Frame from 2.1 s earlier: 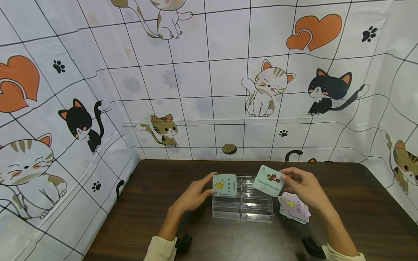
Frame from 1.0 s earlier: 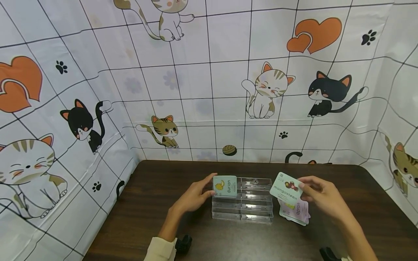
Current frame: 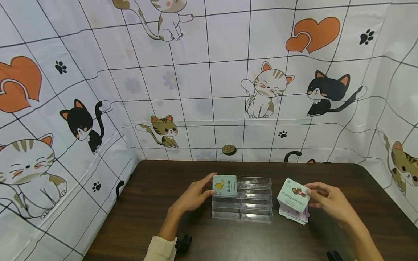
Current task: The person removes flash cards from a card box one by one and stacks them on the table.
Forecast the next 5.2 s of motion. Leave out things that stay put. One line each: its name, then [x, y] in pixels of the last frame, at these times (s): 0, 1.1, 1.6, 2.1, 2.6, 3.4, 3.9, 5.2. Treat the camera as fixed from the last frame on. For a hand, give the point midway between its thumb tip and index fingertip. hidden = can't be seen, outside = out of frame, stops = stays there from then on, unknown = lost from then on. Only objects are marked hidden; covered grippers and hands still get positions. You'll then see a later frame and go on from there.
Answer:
green mangosteen flash card: [294, 195] [294, 204] [291, 208] stops
right hand: [306, 189] [306, 195] [304, 193] [298, 189] [293, 187] [285, 185] [278, 183] [267, 180]

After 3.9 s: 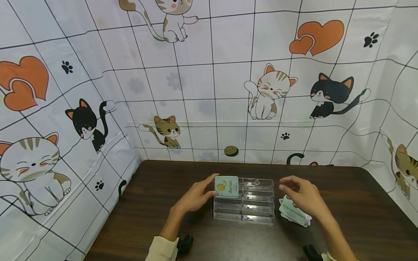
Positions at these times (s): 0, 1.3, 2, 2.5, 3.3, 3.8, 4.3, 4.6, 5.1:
right hand: [281, 185] [269, 181] [260, 181] [252, 181] [246, 180] [244, 180] [242, 180] [240, 180] [237, 180]

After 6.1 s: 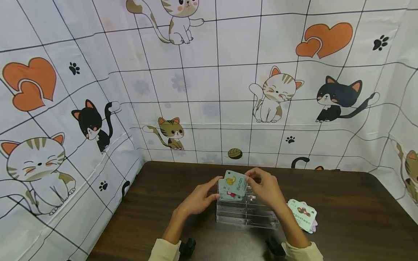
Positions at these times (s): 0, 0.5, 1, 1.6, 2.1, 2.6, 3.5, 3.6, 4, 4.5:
green durian flash card: [235, 183] [236, 183] [238, 182] [244, 181] [248, 182] [251, 182] [261, 182] [262, 183] [267, 182] [274, 183]
right hand: [247, 177] [249, 176] [251, 176] [256, 175] [259, 175] [264, 176] [274, 176] [275, 177] [280, 177] [288, 178]

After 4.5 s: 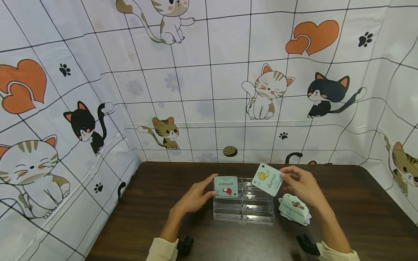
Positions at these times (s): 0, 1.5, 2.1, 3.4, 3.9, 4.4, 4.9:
green durian flash card: [268, 179] [281, 186] [289, 191] [292, 199] [294, 201] [295, 203] [295, 205]
right hand: [281, 174] [295, 180] [303, 183] [305, 192] [306, 194] [308, 196] [307, 197]

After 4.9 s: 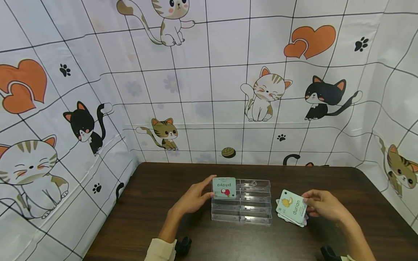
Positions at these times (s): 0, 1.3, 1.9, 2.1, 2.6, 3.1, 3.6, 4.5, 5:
right hand: [304, 198] [290, 190] [277, 184] [273, 184] [260, 181] [248, 180] [244, 180] [237, 180] [233, 180]

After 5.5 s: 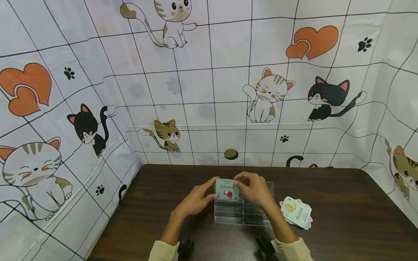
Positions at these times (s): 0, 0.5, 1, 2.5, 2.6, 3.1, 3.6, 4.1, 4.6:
green pitaya flash card: [227, 189] [230, 186] [236, 186] [248, 186] [249, 186] [253, 186] [255, 187] [261, 188] [270, 190]
right hand: [236, 182] [240, 180] [245, 178] [257, 178] [258, 178] [263, 178] [264, 179] [271, 181] [280, 182]

